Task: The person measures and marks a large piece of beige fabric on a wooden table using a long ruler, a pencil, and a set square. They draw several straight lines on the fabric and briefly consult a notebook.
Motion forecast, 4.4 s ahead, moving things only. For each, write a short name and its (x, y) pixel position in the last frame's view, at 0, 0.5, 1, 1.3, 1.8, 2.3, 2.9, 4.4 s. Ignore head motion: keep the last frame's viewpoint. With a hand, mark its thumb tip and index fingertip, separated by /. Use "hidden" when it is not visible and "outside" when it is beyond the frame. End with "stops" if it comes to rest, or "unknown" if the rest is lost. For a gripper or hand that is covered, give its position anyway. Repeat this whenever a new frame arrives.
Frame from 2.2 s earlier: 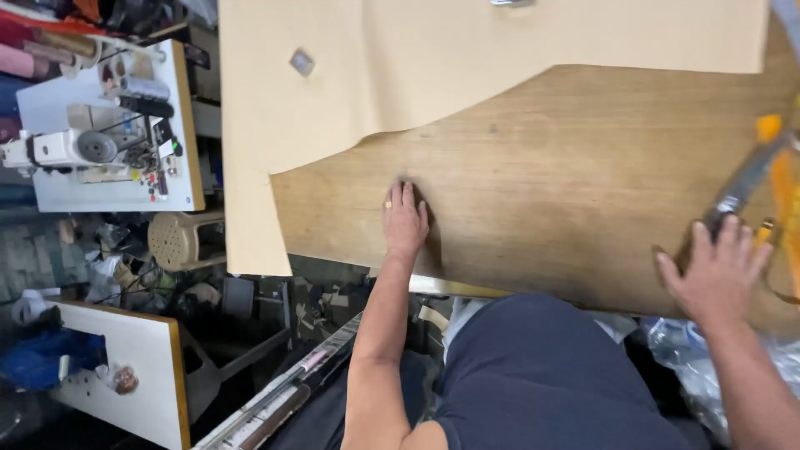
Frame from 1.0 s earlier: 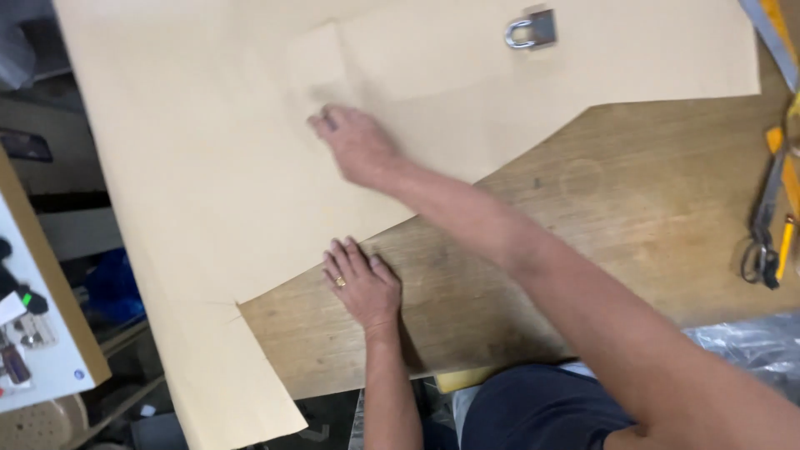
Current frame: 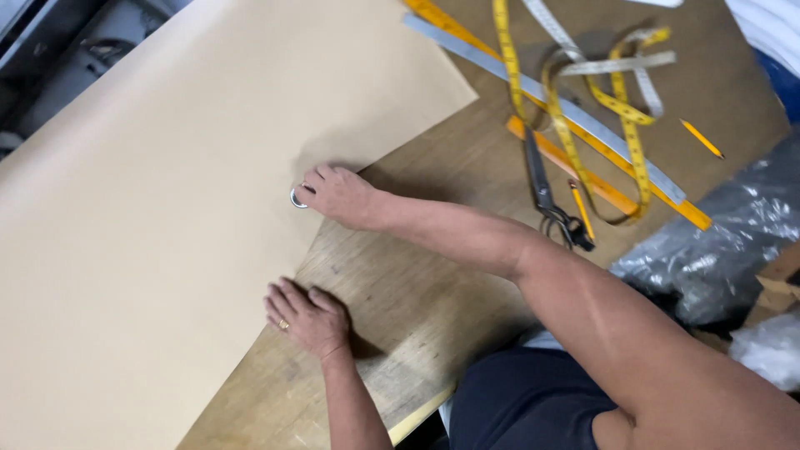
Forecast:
large beige pattern sheet: (188, 200) (188, 200) (188, 200) (188, 200) (188, 200) (195, 216) (254, 258) (271, 305)
metal padlock: (308, 194) (641, 34) (704, 48) (707, 63) stops
curved silver ruler: (550, 100) (550, 100) (550, 100) (550, 100) (593, 95) (512, 229) stops
short orange ruler: (572, 166) (572, 166) (572, 166) (572, 166) (607, 146) (578, 142) stops
black-handled tailor scissors: (545, 194) (545, 194) (545, 194) (544, 175) (567, 162) (563, 142) stops
yellow and white tape measure: (594, 94) (594, 94) (594, 94) (594, 94) (632, 72) (538, 214) stops
left hand: (310, 289)/(279, 281) (320, 282)/(291, 274) (319, 283)/(290, 273) (320, 289)/(289, 279) (313, 291)/(290, 284) (317, 284)/(281, 281) (285, 323)/(240, 330) (349, 409)/(308, 413)
right hand: (335, 192)/(309, 189) (634, 50)/(650, 23) (681, 63)/(727, 21) (522, 220)/(523, 178) (532, 151)/(529, 116) (475, 149)/(468, 111) (410, 306)/(406, 264) (352, 404)/(326, 364)

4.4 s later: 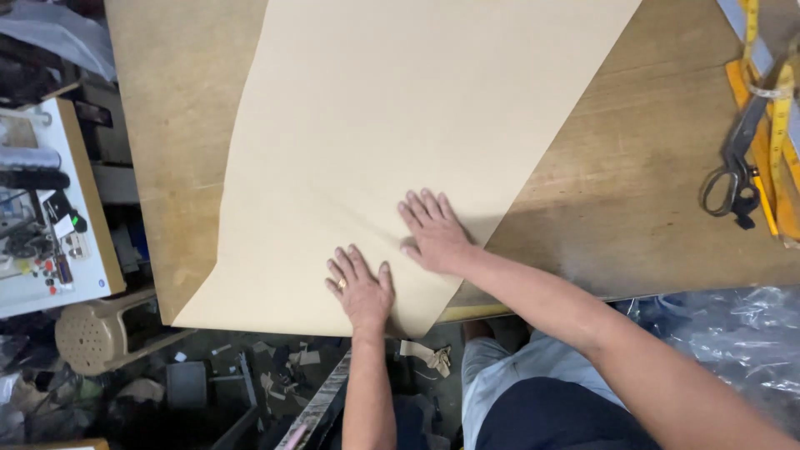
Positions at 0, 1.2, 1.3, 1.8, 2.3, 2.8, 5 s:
large beige pattern sheet: (394, 125) (413, 120) (416, 118) (423, 118) stops
curved silver ruler: (762, 63) (762, 63) (762, 63) outside outside outside hidden
short orange ruler: (762, 144) (762, 144) (762, 144) outside outside (784, 67) hidden
black-handled tailor scissors: (738, 156) (738, 156) (738, 156) (734, 144) (752, 134) (773, 136) hidden
yellow and white tape measure: (775, 87) (775, 87) (775, 87) outside outside outside hidden
left hand: (389, 266)/(353, 249) (388, 222)/(355, 191) (388, 220)/(356, 190) (525, 189)/(487, 152) (536, 188)/(497, 151) (535, 188)/(500, 149) (560, 177)/(530, 138)
right hand: (401, 253)/(400, 209) (528, 195)/(553, 157) (568, 174)/(593, 138) (757, 107)/outside (764, 95)/outside (780, 85)/outside unknown

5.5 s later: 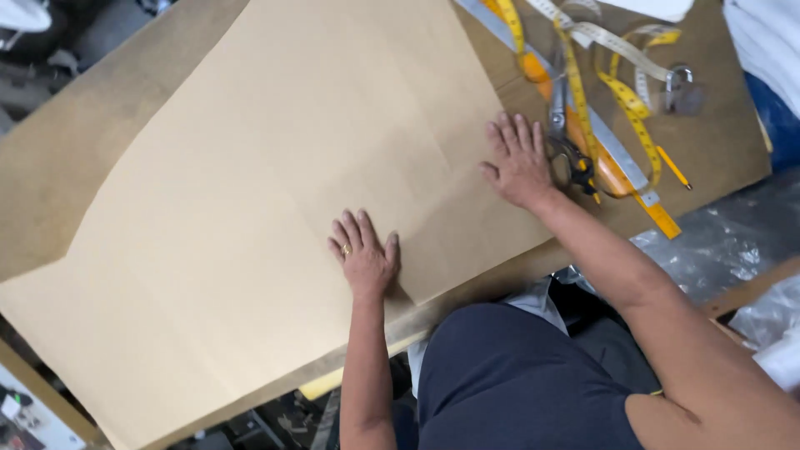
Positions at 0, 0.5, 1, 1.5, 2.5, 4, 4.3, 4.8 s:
long yellow ruler: (600, 144) (600, 144) (600, 144) (600, 144) (547, 55) (555, 76) (473, 137) (403, 282)
curved silver ruler: (569, 100) (569, 100) (569, 100) (565, 43) (587, 53) (612, 107) stops
short orange ruler: (579, 131) (579, 131) (579, 131) (585, 52) (673, 123) stops
black-handled tailor scissors: (561, 131) (561, 131) (574, 113) (595, 90) (614, 74) (614, 74) (614, 74) hidden
yellow and white tape measure: (606, 75) (606, 75) (606, 75) (625, 46) (654, 80) stops
left hand: (397, 237)/(362, 213) (397, 237)/(364, 212) (514, 177)/(516, 145) (546, 139)/(547, 113) (557, 118)/(567, 102) (492, 201)/(491, 174) (466, 213)/(454, 186) (363, 299)/(362, 294)
right hand: (482, 167)/(491, 125) (530, 137)/(542, 108) (551, 145)/(588, 108) (575, 114)/(590, 97) (599, 132)/(605, 114) (598, 128)/(596, 142) (582, 198)/(579, 198) (465, 260)/(472, 255)

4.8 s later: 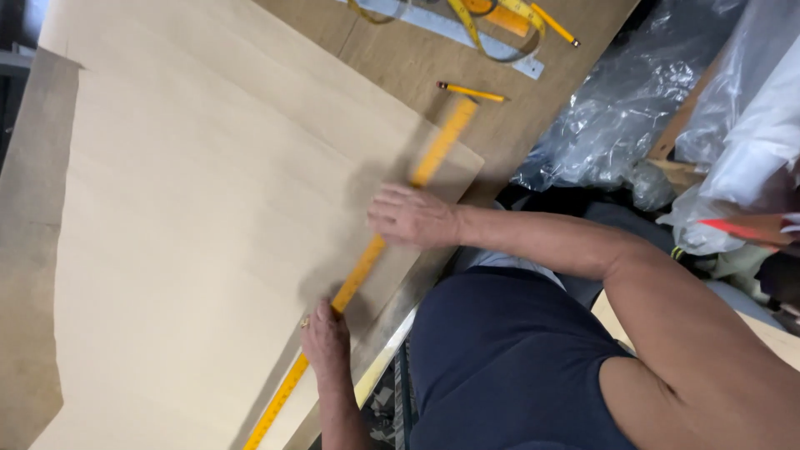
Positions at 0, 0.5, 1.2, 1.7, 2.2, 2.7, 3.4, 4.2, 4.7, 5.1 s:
large beige pattern sheet: (212, 219) (212, 219) (212, 219) (212, 219) (212, 219) (212, 219) (259, 308) (251, 310) stops
long yellow ruler: (356, 278) (321, 264) (345, 285) stops
yellow pencil: (472, 93) (464, 89) (420, 180) (390, 241) (396, 245) (404, 243) (416, 240) (406, 271) (400, 289) (382, 301)
table drawer: (385, 356) (385, 356) (385, 356) (385, 356) (399, 324) hidden hidden hidden hidden hidden
left hand: (333, 310)/(328, 307) (341, 301)/(312, 286) (479, 405)/(485, 392) (375, 388)/(376, 372) (300, 439)/(306, 425) (327, 435)/(337, 420) (350, 396)/(321, 392) (348, 396)/(321, 397) (312, 403)/(301, 392) (296, 432)/(256, 427)
right hand: (378, 234)/(384, 224) (472, 117)/(473, 94) (412, 194)/(414, 200) (379, 258)/(365, 234) (383, 246)/(382, 232) unknown

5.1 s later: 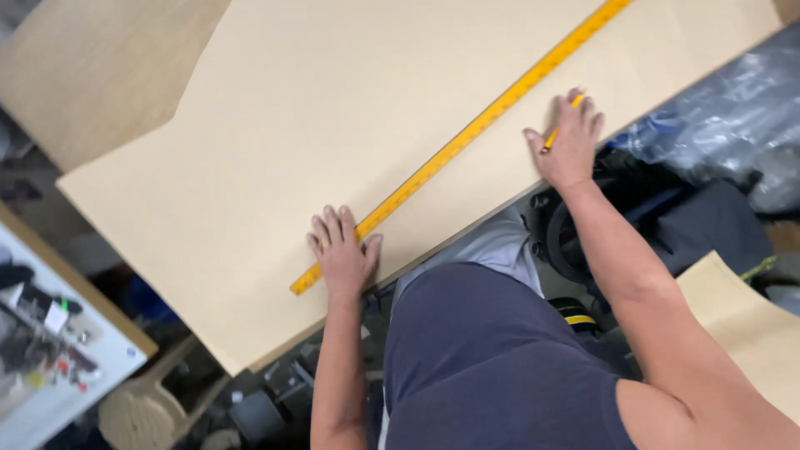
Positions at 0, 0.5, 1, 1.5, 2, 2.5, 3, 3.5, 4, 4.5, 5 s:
large beige pattern sheet: (362, 125) (362, 125) (362, 125) (362, 125) (362, 125) (362, 125) (343, 189) (337, 191) (333, 198) (350, 152) (402, 88)
long yellow ruler: (469, 135) (483, 113) (462, 79) (455, 83) (439, 93) (377, 143) (372, 150) (357, 144) (373, 151) (399, 124) (453, 67)
yellow pencil: (562, 122) (565, 118) (564, 122) (564, 119) (567, 121) (460, 166) (303, 215) (277, 209) (287, 227) (280, 224) (282, 220)
left hand: (380, 241)/(343, 212) (392, 210)/(379, 195) (368, 196)/(360, 184) (365, 191)/(358, 177) (350, 184)/(346, 171) (444, 219)/(421, 186) (330, 245)/(326, 226) (318, 230)/(295, 211) (329, 242)/(304, 225) (326, 241)/(304, 223) (328, 235)/(303, 217)
right hand: (526, 135)/(560, 96) (527, 133)/(564, 97) (527, 133)/(561, 98) (527, 131)/(562, 95) (531, 134)/(563, 96) (465, 188)/(450, 160) (420, 141)/(429, 103) (413, 130)/(418, 89) (426, 142)/(431, 99) (432, 141)/(436, 98) (527, 7)/outside

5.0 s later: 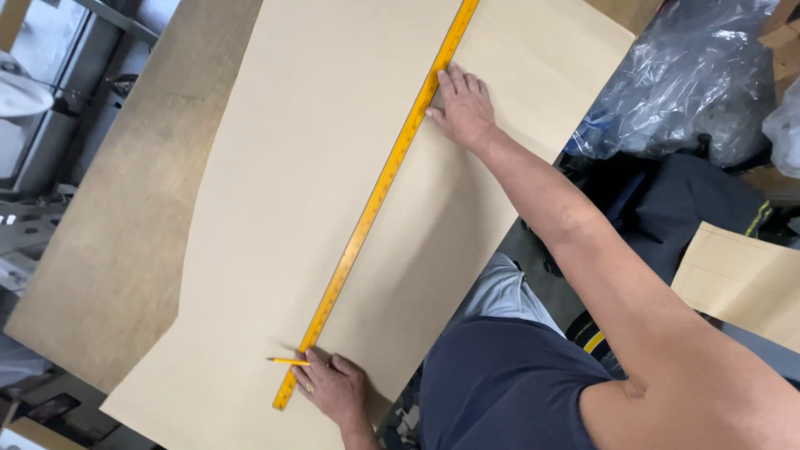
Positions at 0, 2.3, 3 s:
long yellow ruler: (385, 181) (383, 198) (424, 123)
yellow pencil: (289, 361) (269, 368) (440, 40)
left hand: (335, 358)/(307, 350) (324, 364)/(295, 351) (436, 51)/(424, 54)
right hand: (427, 111)/(440, 71) (445, 77)/(452, 81) (431, 98)/(465, 37)

